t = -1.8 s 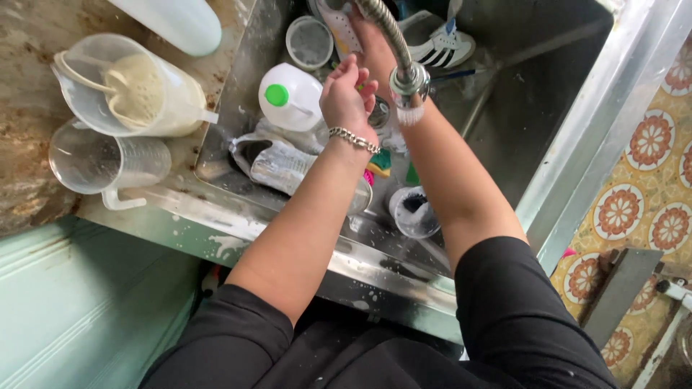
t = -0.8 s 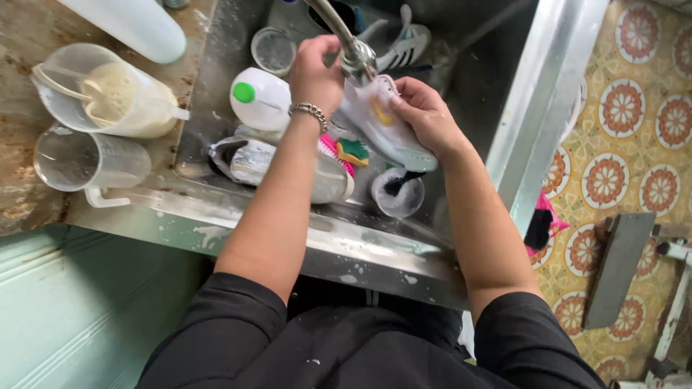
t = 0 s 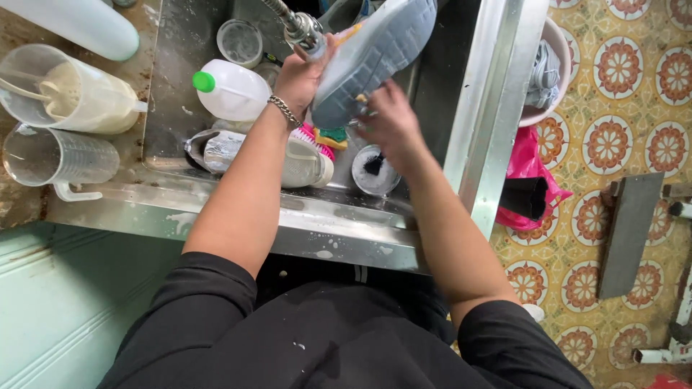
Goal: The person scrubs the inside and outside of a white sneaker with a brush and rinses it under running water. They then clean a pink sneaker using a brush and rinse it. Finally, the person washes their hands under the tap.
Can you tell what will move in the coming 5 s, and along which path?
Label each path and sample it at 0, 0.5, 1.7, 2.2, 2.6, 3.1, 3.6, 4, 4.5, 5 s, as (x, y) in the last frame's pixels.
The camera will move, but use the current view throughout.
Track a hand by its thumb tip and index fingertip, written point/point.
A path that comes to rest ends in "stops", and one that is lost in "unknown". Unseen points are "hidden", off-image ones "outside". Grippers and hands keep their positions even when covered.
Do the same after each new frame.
pink sneaker with yellow swoosh: (368, 56) (361, 65) (362, 57) (373, 58) (369, 57) (357, 71) (354, 96) (358, 67) (366, 52) (366, 47)
left hand: (335, 37)/(338, 72) (358, 68)/(352, 61) (348, 35)/(334, 69) (351, 32)/(358, 43) (339, 40)/(359, 61) (318, 70)/(320, 78) (309, 66)/(296, 29) (320, 75)/(328, 78) (327, 58)/(329, 75) (323, 92)/(321, 89)
right hand: (372, 90)/(386, 79) (353, 95)/(352, 85) (352, 90)/(357, 75) (353, 92)/(375, 56) (373, 94)/(398, 37) (382, 98)/(363, 86) (367, 122)/(382, 68) (362, 106)/(400, 31) (359, 81)/(418, 15) (353, 80)/(414, 18)

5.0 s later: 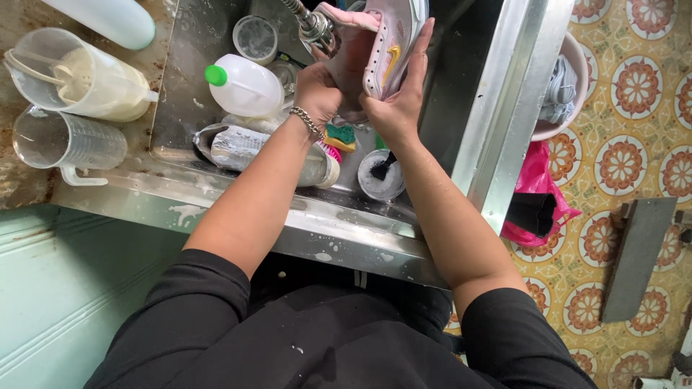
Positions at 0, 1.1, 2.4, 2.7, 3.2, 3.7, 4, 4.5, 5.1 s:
pink sneaker with yellow swoosh: (378, 52) (416, 50) (297, 111) (302, 115) (301, 121) (300, 121) (298, 126) (306, 130) (327, 135)
green scrub brush: (379, 142) (379, 142) (382, 137) (376, 117) (393, 141) (405, 165) (425, 148) (365, 175) (372, 166)
black-handled brush: (384, 166) (384, 166) (384, 166) (384, 166) (384, 166) (385, 179) (378, 174) (351, 158) (351, 158)
left hand: (333, 94)/(331, 90) (358, 80)/(349, 70) (258, 102)/(295, 102) (267, 107)/(293, 99) (262, 104)/(291, 94) (260, 101)/(288, 96) (261, 98)/(292, 94) (270, 101)/(297, 97) (292, 101)/(316, 108)
right hand: (363, 84)/(429, 25) (443, 73)/(453, 86) (383, 133)/(393, 123) (392, 100)/(407, 82) (389, 164)/(404, 123) (416, 182)/(419, 140) (436, 136)/(469, 107) (365, 181)/(377, 172) (381, 168)/(378, 143)

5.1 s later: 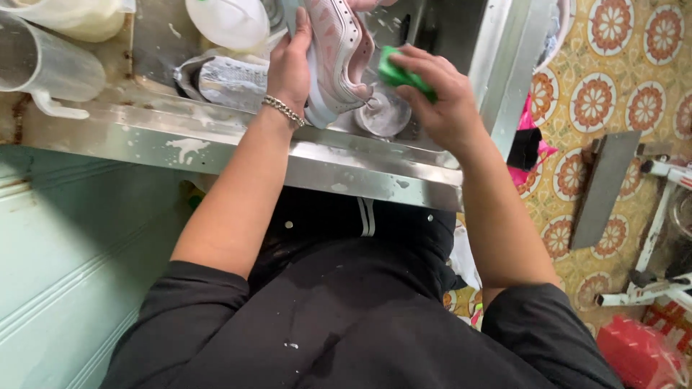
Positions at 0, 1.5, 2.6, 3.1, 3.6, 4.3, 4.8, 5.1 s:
pink sneaker with yellow swoosh: (337, 54) (365, 61) (369, 60) (370, 62) (372, 68) stops
green scrub brush: (402, 73) hidden hidden hidden hidden (415, 62) stops
left hand: (302, 8)/(321, 25) (348, 19)/(361, 33) (356, 20)/(367, 35) (360, 25)/(369, 37) (363, 28)/(368, 49) (366, 27)/(366, 50) (366, 33)/(369, 47) (367, 32)/(370, 44)
right hand: (399, 88)/(397, 58) (386, 88)/(376, 97) (382, 101)/(374, 106) (381, 88)/(377, 91) (398, 83)/(383, 85) (405, 80)/(398, 71) (404, 82)/(395, 76) (388, 84)/(384, 82)

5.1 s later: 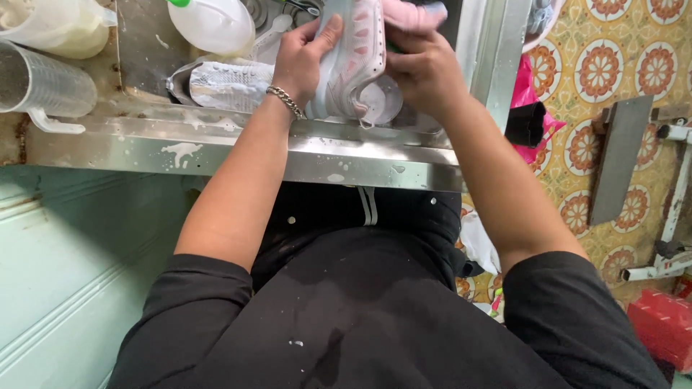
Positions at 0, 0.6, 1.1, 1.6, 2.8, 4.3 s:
pink sneaker with yellow swoosh: (355, 56) (346, 55) (342, 62) (349, 73) (285, 90) (341, 94)
green scrub brush: (391, 45) (370, 83) (414, 27) (450, 5) (378, 87) outside
left hand: (340, 19)/(347, 32) (329, 13)/(339, 31) (339, 33)/(361, 60) (356, 27)/(375, 119) (220, 25)/(257, 8) (324, 33)/(336, 13)
right hand: (370, 71)/(366, 69) (363, 97)/(354, 91) (407, 41)/(416, 10) (454, 26)/outside (379, 97)/(373, 85) outside

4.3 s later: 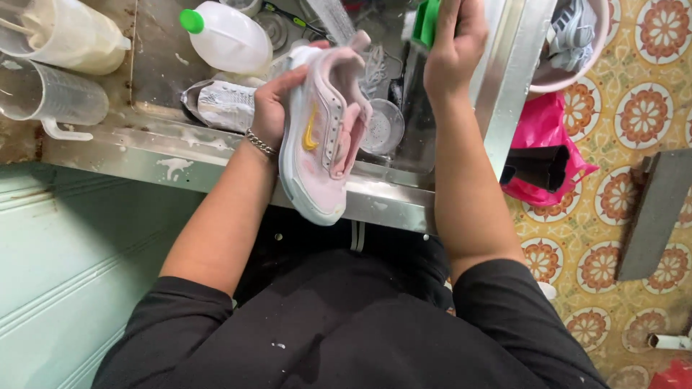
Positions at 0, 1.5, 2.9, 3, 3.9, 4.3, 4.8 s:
pink sneaker with yellow swoosh: (324, 130) (325, 121) (324, 127) (325, 130) (309, 50) (354, 32) (354, 17)
green scrub brush: (424, 22) (358, 83) (374, 95) (360, 87) (405, 36) stops
left hand: (309, 74)/(326, 55) (311, 62)/(319, 62) (311, 74)/(320, 72) (316, 78)/(324, 79) (255, 24)/(245, 44) (318, 24)/(306, 43) (358, 34)/(337, 57)
right hand: outside/(442, 20) (337, 97)/(347, 83) (355, 110)/(368, 102) (336, 111)/(348, 97) (375, 80)/(373, 46) (356, 28)/(416, 35) outside/(401, 12)

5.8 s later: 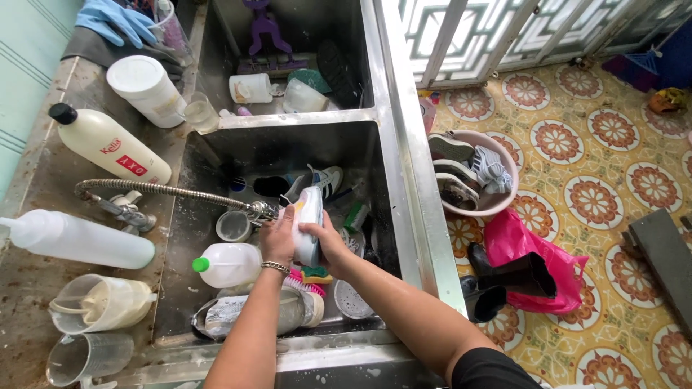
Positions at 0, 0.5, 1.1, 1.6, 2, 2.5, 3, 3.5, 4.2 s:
pink sneaker with yellow swoosh: (306, 221) (312, 209) (306, 196) (312, 224) (302, 235) (299, 230) (306, 233) (300, 240) (301, 240)
left hand: (295, 206)/(295, 226) (302, 215)/(295, 217) (311, 215)/(317, 225) (317, 236)/(313, 231) (294, 253)/(285, 220) (284, 250)/(300, 235) (301, 234)/(264, 229) (297, 237)/(273, 221) (294, 252)/(290, 224)
right hand: (291, 222)/(319, 206) (300, 239)/(329, 193) (317, 240)/(311, 198) (319, 245)/(328, 208) (294, 256)/(306, 220) (307, 261)/(303, 219) (302, 243)/(316, 219) (296, 258)/(305, 226) (302, 255)/(306, 227)

